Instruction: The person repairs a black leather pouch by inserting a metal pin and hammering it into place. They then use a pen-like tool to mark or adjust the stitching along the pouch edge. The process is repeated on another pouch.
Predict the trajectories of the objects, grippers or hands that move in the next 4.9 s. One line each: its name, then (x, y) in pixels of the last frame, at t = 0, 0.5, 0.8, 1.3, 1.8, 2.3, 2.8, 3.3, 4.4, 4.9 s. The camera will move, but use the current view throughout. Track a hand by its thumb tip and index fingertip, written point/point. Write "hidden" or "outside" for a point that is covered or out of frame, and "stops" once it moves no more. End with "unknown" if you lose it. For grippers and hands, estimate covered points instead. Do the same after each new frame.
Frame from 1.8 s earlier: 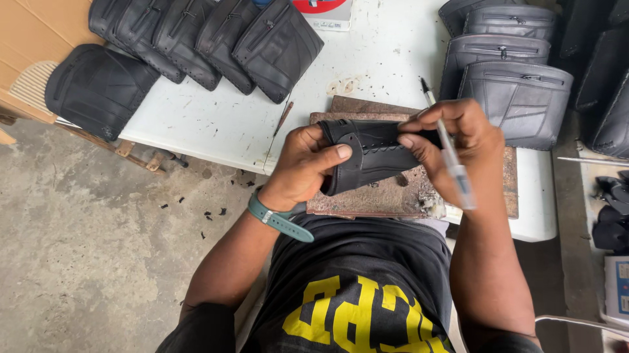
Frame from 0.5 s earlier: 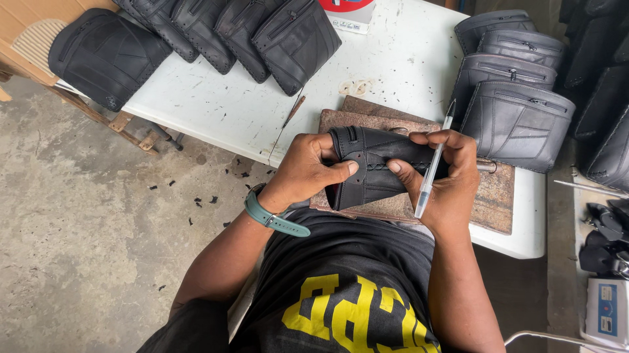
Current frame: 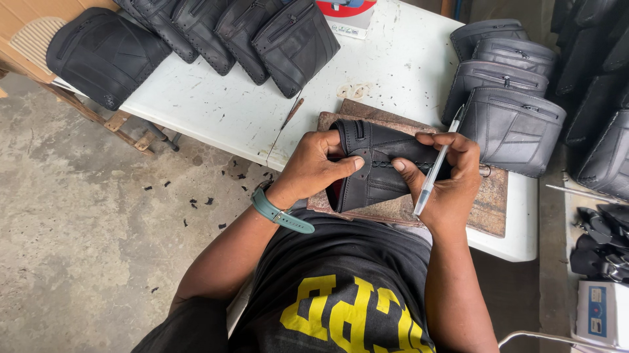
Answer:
black leather pouch with red lining: (383, 164) (389, 159) (393, 156) (404, 159) (407, 156) (408, 155) (414, 151) (415, 157) (422, 157) (423, 158)
clear ballpoint pen: (438, 162) (446, 157) (452, 152) (548, 175) (501, 154) (489, 168) (454, 187) (463, 186) (468, 194) (468, 187)
small black leather tab template: (362, 164) (371, 158) (375, 155) (386, 157) (394, 150) (396, 150) (402, 151) (406, 157) (412, 156) (413, 157)
left hand: (359, 163)/(359, 153) (370, 154)/(373, 148) (374, 150)/(377, 144) (384, 153)/(386, 141) (394, 148)/(391, 140) (394, 148)/(394, 138) (401, 148)/(401, 138) (407, 153)/(404, 145) (412, 154)/(414, 139) (411, 154)/(414, 141)
right hand: (393, 164)/(437, 143) (402, 155)/(447, 134) (406, 152)/(449, 137) (539, 166)/(533, 126) (448, 140)/(465, 138) (428, 150)/(447, 152) (416, 156)/(425, 155) (423, 155)/(434, 156) (423, 178)/(436, 172) (423, 176)/(436, 170)

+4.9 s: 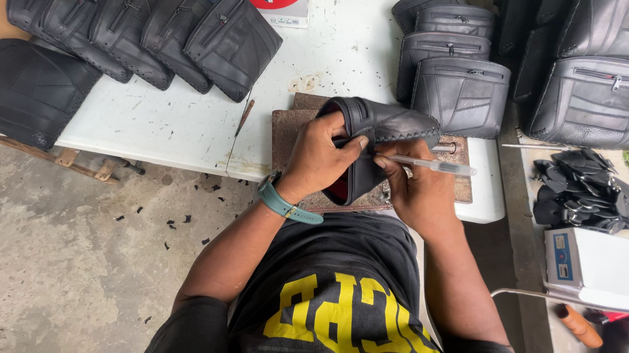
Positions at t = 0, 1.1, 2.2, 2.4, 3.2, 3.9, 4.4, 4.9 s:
black leather pouch with red lining: (376, 141) (354, 145) (349, 121) (349, 114) (342, 139) (344, 141) (345, 139) (356, 134)
clear ballpoint pen: (423, 163) (474, 108) (386, 149) (360, 141) (408, 114) (411, 114) (413, 112) (430, 105)
small black leather tab template: (367, 142) (407, 127) (351, 163) (328, 143) (309, 145) (315, 148) (318, 146) (331, 137)
left hand: (364, 139)/(365, 125) (319, 118)/(325, 137) (312, 115)/(327, 113) (314, 132)/(329, 122) (306, 145)/(310, 130) (314, 148)/(318, 135) (316, 145)/(319, 134) (329, 136)/(333, 122)
right hand: (379, 159)/(390, 151) (424, 126)/(431, 125) (368, 167)/(373, 157) (343, 144)/(359, 136) (356, 137)/(380, 123) (357, 137)/(381, 119) (363, 137)/(385, 118) (377, 126)/(396, 111)

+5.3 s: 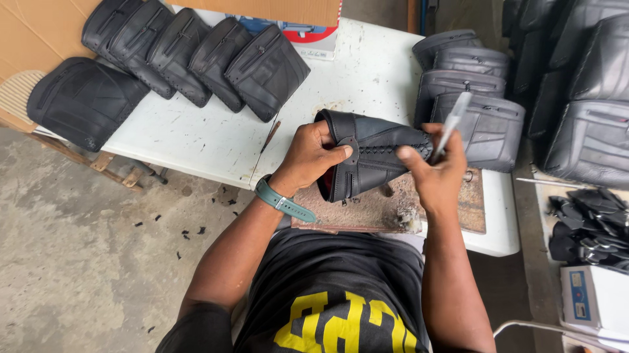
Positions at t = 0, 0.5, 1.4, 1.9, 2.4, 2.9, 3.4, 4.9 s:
black leather pouch with red lining: (371, 153) (375, 153) (385, 149) (387, 150) (391, 151) (391, 152) (389, 152) (352, 181)
clear ballpoint pen: (448, 129) (458, 153) (425, 173) (452, 177) (426, 187) (429, 181) (418, 186) (379, 128)
small black leather tab template: (350, 152) (361, 150) (375, 153) (373, 151) (377, 152) (377, 153) (374, 152) (324, 210)
left hand: (350, 150)/(352, 135) (360, 151)/(364, 137) (376, 152)/(379, 138) (372, 151)/(373, 139) (376, 152)/(377, 140) (377, 153)/(378, 140) (372, 155)/(374, 142) (321, 210)/(318, 205)
right hand: (403, 151)/(428, 134) (408, 152)/(418, 145) (392, 152)/(401, 152) (398, 168)/(412, 165) (391, 175)/(399, 171) (391, 173)/(400, 168) (386, 174)/(394, 169) (384, 120)/(380, 114)

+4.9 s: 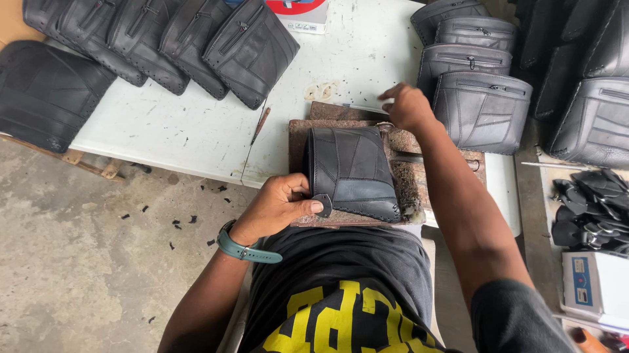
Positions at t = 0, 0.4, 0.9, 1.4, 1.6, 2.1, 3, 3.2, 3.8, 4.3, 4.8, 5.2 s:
black leather pouch with red lining: (352, 174) (344, 166) (381, 178) (317, 259) (271, 310) (275, 264) (300, 222) (301, 222) (294, 211) (295, 213) (296, 224) (297, 226)
small black leather tab template: (322, 205) (325, 201) (316, 93) (306, 101) stops
thin metal hole punch: (260, 125) (260, 125) (260, 125) (260, 125) (260, 125) (260, 125) (260, 125) (260, 125) (260, 122) (260, 119) (301, 174) (303, 174)
left hand: (320, 206)/(316, 200) (321, 202)/(315, 192) (319, 81)/(321, 80) (330, 253)/(328, 232) (272, 275)/(292, 262) (267, 236)/(273, 228) (310, 204)/(291, 177) (313, 208)/(298, 176) (303, 123)/(289, 125) (262, 122)/(254, 122) (314, 192)/(305, 182) (312, 188)/(305, 181)
right hand: (382, 101)/(377, 93) (361, 220)/(360, 171) (415, 213)/(421, 181) (359, 284)/(357, 229) (346, 293)/(325, 232) (301, 259)/(315, 257) (315, 211)/(334, 205) (327, 202)/(337, 196) (302, 238)/(312, 210) (305, 245)/(315, 211) (310, 254)/(320, 213) (309, 255)/(319, 214)

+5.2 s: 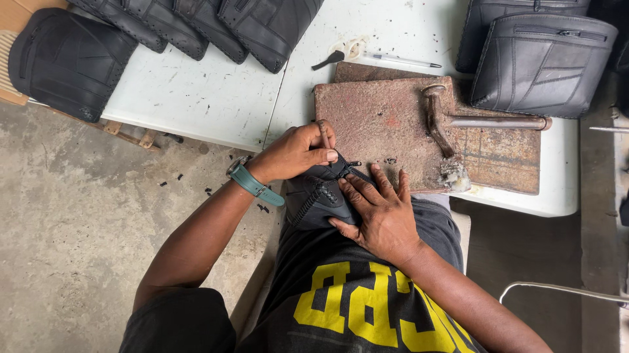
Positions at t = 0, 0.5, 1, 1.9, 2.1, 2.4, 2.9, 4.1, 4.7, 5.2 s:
black leather pouch with red lining: (319, 194) (320, 195) (319, 195) (332, 195) stops
thin metal hole punch: (325, 139) (326, 140) (326, 144) (339, 160) (342, 160) (341, 158) (340, 156) (341, 152) (352, 165) (355, 170)
metal hammer: (474, 122) (474, 122) (474, 122) (530, 82) outside (448, 117) (439, 141) (439, 141) (433, 136) (614, 91)
left hand: (336, 155)/(329, 148) (338, 158)/(330, 150) (339, 162)/(330, 155) (349, 172)/(338, 166) (349, 173)/(339, 168) (350, 171)/(343, 169) (345, 174)/(344, 167) (352, 173)/(345, 171) (354, 182)/(347, 173) (356, 185)/(350, 176)
right hand: (332, 224)/(343, 182) (333, 223)/(343, 182) (332, 224)/(344, 181) (493, 106)/(517, 88) (530, 106)/(542, 79) (441, 127)/(445, 110) (397, 211)/(369, 178) (373, 214)/(366, 187) (436, 155)/(443, 131) (557, 115)/(581, 105)

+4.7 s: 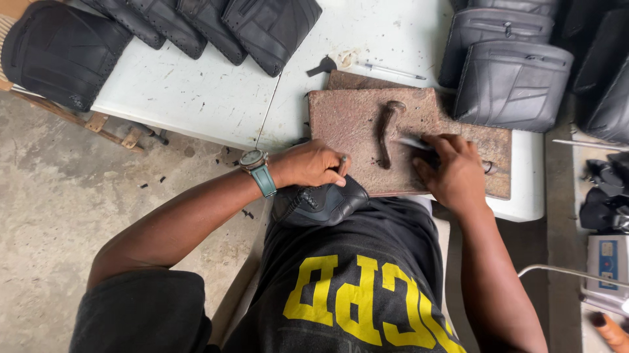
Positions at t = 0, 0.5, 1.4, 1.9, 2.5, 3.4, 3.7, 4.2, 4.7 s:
black leather pouch with red lining: (318, 198) (319, 197) (319, 204) (314, 211) (290, 223) (272, 231) (274, 238) (284, 230) (286, 248)
thin metal hole punch: (343, 166) (346, 171) (336, 152) (333, 137) (277, 93) (273, 97) stops
metal hammer: (418, 143) (572, 103) (427, 146) stops
left hand: (343, 184)/(336, 175) (345, 187)/(340, 179) (344, 163)/(341, 165) (338, 151)/(328, 160) (281, 100)/(266, 104) (287, 204)/(306, 183) (261, 226)/(299, 176) (220, 180)/(248, 150) (261, 231)/(273, 221)
right hand: (420, 162)/(426, 140) (526, 123)/(546, 116) (430, 156)/(426, 134) (341, 216)/(347, 172) (323, 244)/(318, 194) (310, 220)/(311, 214) (314, 211)/(307, 199) (352, 289)/(329, 216) (314, 244)/(301, 220)

